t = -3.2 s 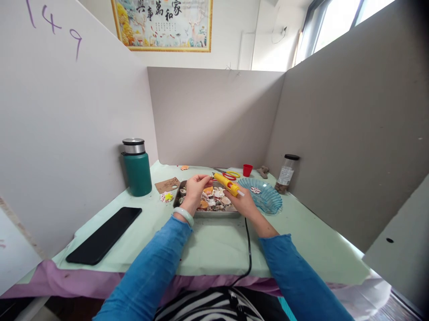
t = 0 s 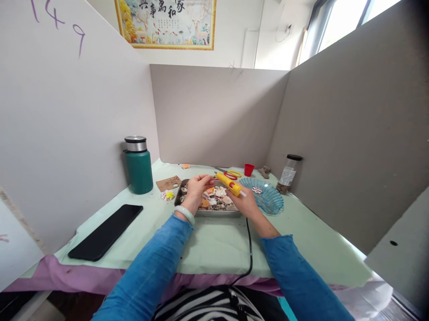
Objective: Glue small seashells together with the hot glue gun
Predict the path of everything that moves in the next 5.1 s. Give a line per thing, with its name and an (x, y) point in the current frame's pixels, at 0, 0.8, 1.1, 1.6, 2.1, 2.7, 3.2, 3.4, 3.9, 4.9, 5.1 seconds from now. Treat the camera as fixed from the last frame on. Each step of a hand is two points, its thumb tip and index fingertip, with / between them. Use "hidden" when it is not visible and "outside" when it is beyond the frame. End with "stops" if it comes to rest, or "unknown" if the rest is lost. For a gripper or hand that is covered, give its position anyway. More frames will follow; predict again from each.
yellow hot glue gun: (230, 185) (227, 186) (229, 185) (229, 184) (217, 198) (221, 201) stops
left hand: (212, 176)/(210, 177) (212, 177)/(208, 177) (211, 177)/(206, 176) (207, 176)/(203, 172) (209, 176)/(205, 171) (219, 179)/(213, 171) (221, 179)/(218, 178) (217, 176)/(214, 176) (214, 178)/(211, 177) (216, 181)/(214, 180) (218, 182)/(215, 181)
right hand: (228, 191)/(227, 188) (227, 192)/(227, 191) (228, 191)/(227, 188) (227, 191)/(228, 189) (220, 202)/(221, 193) (221, 179)/(221, 181) (223, 178)/(223, 179) (229, 180)/(230, 182) (231, 191)/(229, 193) (227, 185)/(225, 178) (226, 183)/(225, 177)

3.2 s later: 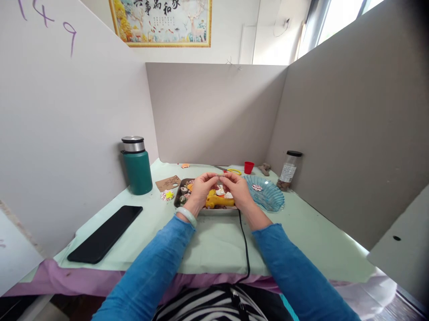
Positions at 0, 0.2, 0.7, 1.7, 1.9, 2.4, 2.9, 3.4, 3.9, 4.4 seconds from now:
left hand: (220, 177)/(217, 177) (216, 175)/(214, 175) (213, 176)/(210, 176) (216, 180)/(213, 179) (217, 180)/(215, 179) (216, 179)/(216, 179) (218, 182)/(220, 181) (220, 183)/(222, 183) (222, 182)/(224, 182) (220, 184)/(220, 184)
right hand: (222, 177)/(222, 177) (229, 179)/(229, 180) (232, 190)/(229, 191) (226, 183)/(225, 176) (226, 182)/(224, 175) (227, 181)/(225, 179) (227, 181)/(225, 183) stops

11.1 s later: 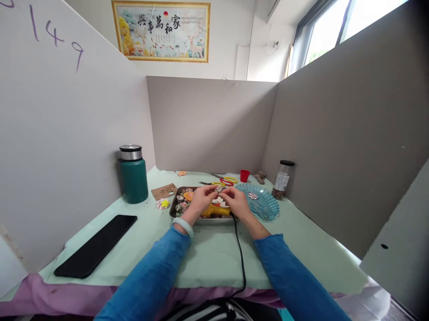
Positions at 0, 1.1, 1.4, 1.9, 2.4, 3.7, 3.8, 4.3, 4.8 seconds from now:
right hand: (220, 193)/(222, 196) (228, 188)/(227, 198) (221, 193)/(219, 188) (220, 194)/(222, 191) (219, 196)/(220, 190) stops

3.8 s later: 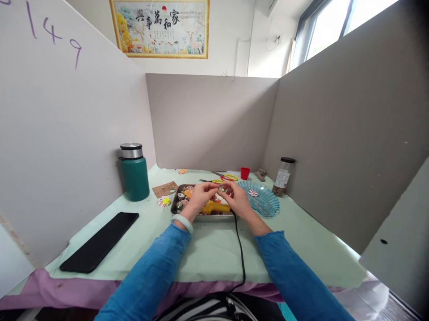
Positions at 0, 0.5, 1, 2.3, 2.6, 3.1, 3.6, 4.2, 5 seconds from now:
yellow hot glue gun: (214, 208) (214, 208) (214, 208) (214, 208) (214, 208) (214, 208) (214, 208) (226, 175) (219, 185)
small seashell piece: (221, 188) (219, 189) (219, 190) (218, 189) (218, 188) (211, 186) (206, 185) (199, 179) (203, 181)
left hand: (219, 189)/(220, 188) (219, 188)/(216, 190) (220, 191)/(217, 189) (218, 189)/(219, 187) (216, 189)/(217, 186) (213, 186)/(211, 186) (208, 186)/(206, 184) (201, 180)/(199, 176) (204, 181)/(203, 180)
right hand: (220, 192)/(221, 187) (221, 193)/(220, 188) (219, 195)/(220, 191) (222, 191)/(219, 190) (222, 191)/(220, 191) (222, 195)/(222, 194) (220, 198)/(221, 200) (231, 182)/(226, 183) (222, 196)/(221, 194)

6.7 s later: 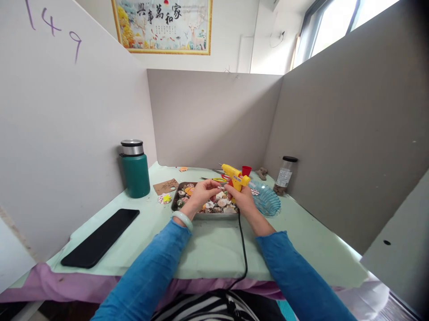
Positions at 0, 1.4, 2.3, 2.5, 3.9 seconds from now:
yellow hot glue gun: (235, 176) (226, 182) stops
small seashell piece: (221, 185) (208, 177) stops
left hand: (224, 189)/(220, 187) (209, 178)/(207, 178) stops
right hand: (226, 184)/(228, 183) (221, 189)/(221, 192) stops

